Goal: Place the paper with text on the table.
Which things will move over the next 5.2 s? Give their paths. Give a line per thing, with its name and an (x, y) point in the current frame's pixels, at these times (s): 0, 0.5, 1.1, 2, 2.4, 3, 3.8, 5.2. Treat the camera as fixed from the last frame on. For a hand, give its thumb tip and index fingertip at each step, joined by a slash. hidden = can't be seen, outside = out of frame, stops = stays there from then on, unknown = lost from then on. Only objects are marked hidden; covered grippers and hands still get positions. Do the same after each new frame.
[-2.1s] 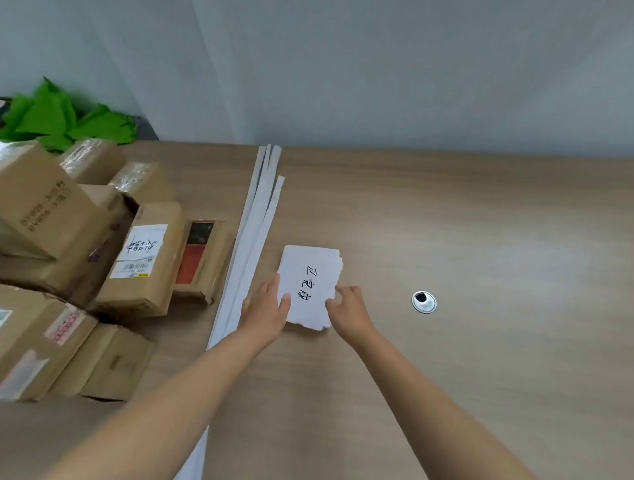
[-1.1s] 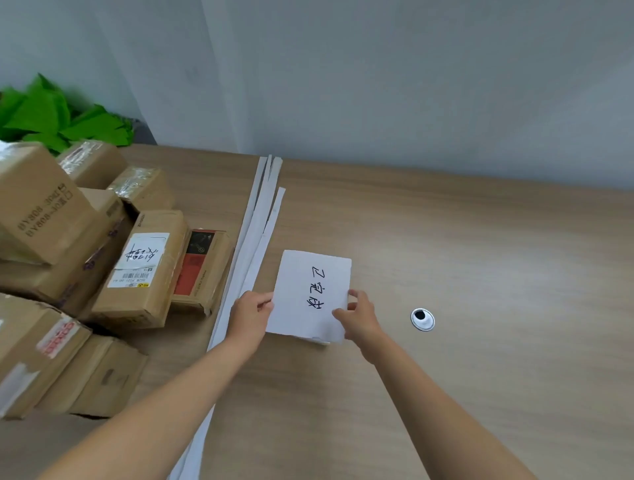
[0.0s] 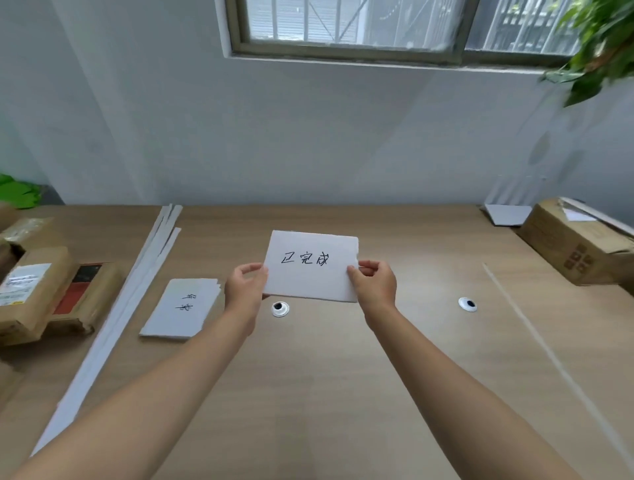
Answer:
white card reading 已完成: (311, 265) (382, 280) (451, 276) (451, 286) (456, 272) stops
left hand: (266, 268)/(263, 266) (348, 291)/(350, 287) (430, 280)/(436, 274) (440, 283)/(445, 275) (440, 281)/(430, 274) (407, 234)/(392, 223) (189, 268)/(176, 233) (151, 301)/(148, 312)
right hand: (351, 266)/(360, 265) (449, 279)/(440, 298) (514, 275)/(526, 283) (487, 276)/(480, 277) (494, 281)/(489, 274) (459, 220)/(457, 202) (240, 246)/(251, 210) (200, 306)/(200, 309)

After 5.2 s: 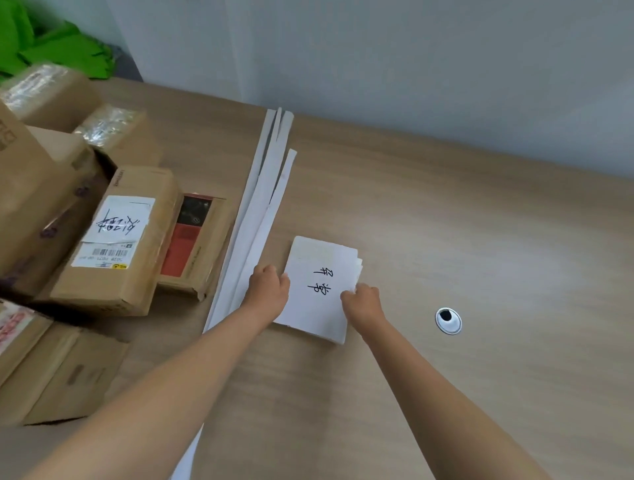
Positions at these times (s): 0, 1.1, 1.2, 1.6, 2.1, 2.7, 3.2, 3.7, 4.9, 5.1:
white card reading 异常: (319, 288) (323, 283) (319, 288) (315, 276) (396, 296) outside outside (584, 306) (579, 288) (579, 288)
left hand: (282, 273)/(278, 287) (277, 280)/(276, 294) (276, 283)/(277, 297) (272, 278)/(269, 288) (340, 279)/(336, 274) (605, 346)/(566, 330) (626, 330)/(593, 316) (542, 316)/(541, 308) (530, 328)/(519, 318) (515, 337)/(495, 317)
right hand: (349, 296)/(348, 300) (359, 305)/(365, 303) (358, 309)/(359, 309) (358, 294)/(352, 282) (486, 330)/(462, 284) outside outside (632, 328)/(632, 321) outside outside

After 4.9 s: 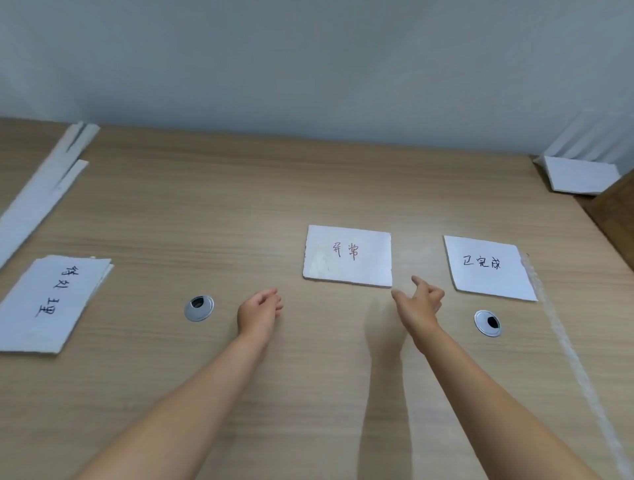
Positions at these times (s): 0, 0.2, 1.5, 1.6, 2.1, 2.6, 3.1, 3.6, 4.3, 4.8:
white card reading 待处理: (50, 303) (50, 303) (50, 300) (60, 300) (21, 289) outside (9, 265) (163, 264) (220, 242) (220, 241)
left hand: (274, 299)/(275, 292) (197, 308)/(196, 293) outside outside outside outside outside (109, 289)/(109, 281) (182, 261)/(180, 244) (85, 245)/(92, 247)
right hand: (397, 290)/(411, 278) (379, 276)/(402, 253) (41, 316)/(75, 306) (51, 313)/(81, 307) (21, 306)/(58, 276) outside (31, 309)/(77, 289) (195, 289)/(207, 274) (254, 264)/(265, 256) (233, 274)/(248, 268)

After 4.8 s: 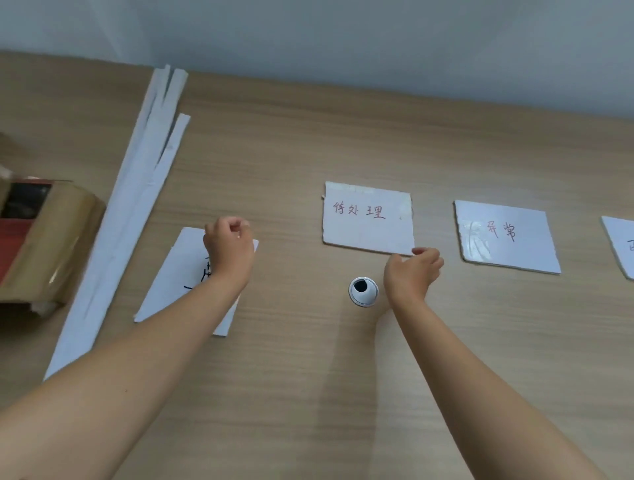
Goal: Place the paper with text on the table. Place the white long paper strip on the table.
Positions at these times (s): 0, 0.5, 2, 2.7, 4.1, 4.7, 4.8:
white card reading 处理中: (190, 277) (207, 284) (240, 207) (247, 206) stops
narrow white paper strip: (109, 297) (109, 297) (109, 297) (109, 297) (109, 297) (155, 411) (152, 413)
tapered white paper strip: hidden hidden hidden hidden (65, 446) (12, 470) (1, 476)
left hand: (240, 222)/(244, 224) (171, 289)/(168, 299) (193, 226)/(189, 221) (94, 299)/(93, 297) (114, 451)/(79, 433) (66, 459)/(37, 455) (56, 462)/(29, 461)
right hand: (403, 258)/(415, 251) (232, 304)/(232, 310) (281, 230)/(284, 218) (290, 287)/(284, 276) (139, 420)/(150, 453) (115, 449)/(135, 444) (112, 448)/(120, 453)

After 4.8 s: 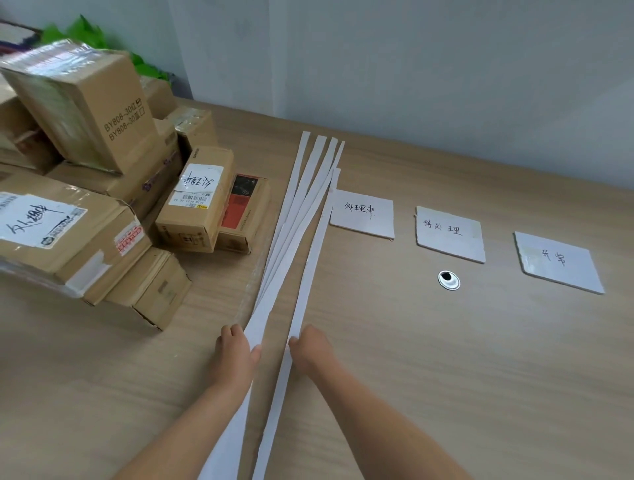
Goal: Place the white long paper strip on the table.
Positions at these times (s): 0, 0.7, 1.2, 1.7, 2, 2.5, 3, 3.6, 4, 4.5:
narrow white paper strip: (293, 338) (291, 342) (290, 352) stops
tapered white paper strip: (258, 322) (260, 323) (363, 387) (434, 426) (418, 404) (410, 416) (408, 399) (408, 385) stops
wide white paper strip: hidden hidden hidden hidden hidden hidden hidden (250, 372) (236, 376) (240, 363)
left hand: (258, 339)/(240, 337) (260, 326)/(248, 346) (377, 403)/(359, 426) (445, 451)/(435, 475) (431, 430)/(412, 435) (424, 445)/(399, 440) (419, 425)/(395, 414) (253, 401)/(236, 393) (236, 398)/(218, 401) (241, 381)/(227, 394)
right hand: (293, 337)/(295, 344) (294, 352)/(293, 366) (420, 433)/(410, 442) outside outside outside outside (371, 461)/(357, 466) (318, 463)/(307, 471) (276, 441)/(270, 458)

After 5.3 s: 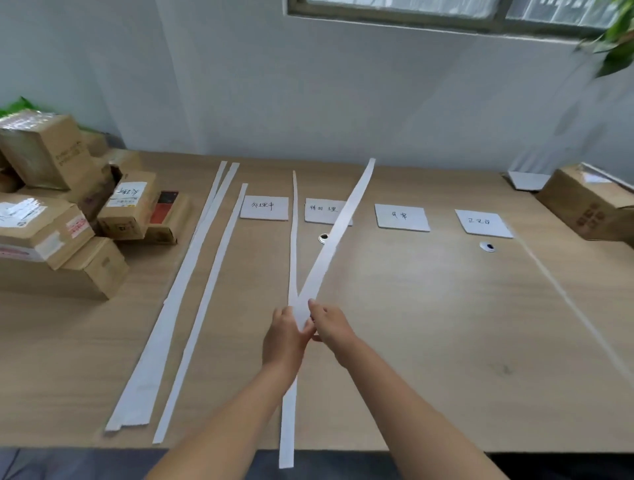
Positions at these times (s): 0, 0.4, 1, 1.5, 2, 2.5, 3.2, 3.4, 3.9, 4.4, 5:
tapered white paper strip: (292, 295) (292, 295) (292, 295) (292, 295) (292, 295) (292, 295) (301, 304) (298, 308) (287, 296) (279, 289) (279, 289)
wide white paper strip: (309, 295) (369, 330) (388, 312) (392, 308) (397, 307) (398, 310) (401, 310) (393, 308) (376, 300) (355, 278) (355, 278)
left hand: (309, 317)/(296, 322) (365, 343)/(364, 350) (385, 345)/(378, 339) (387, 344)/(382, 344) (392, 350)/(386, 344) (394, 352)/(377, 337) (317, 397)/(298, 382) (308, 387)/(291, 380) (280, 353)/(264, 355) (165, 349)/(141, 347) (157, 349)/(144, 349)
right hand: (312, 300)/(308, 325) (374, 349)/(364, 348) (395, 351)/(389, 354) (397, 349)/(399, 350) (399, 353)/(400, 354) (404, 361)/(403, 360) (399, 370)/(404, 359) (384, 367)/(398, 353) (382, 361)/(401, 350) (283, 339)/(292, 323) (271, 338)/(277, 333)

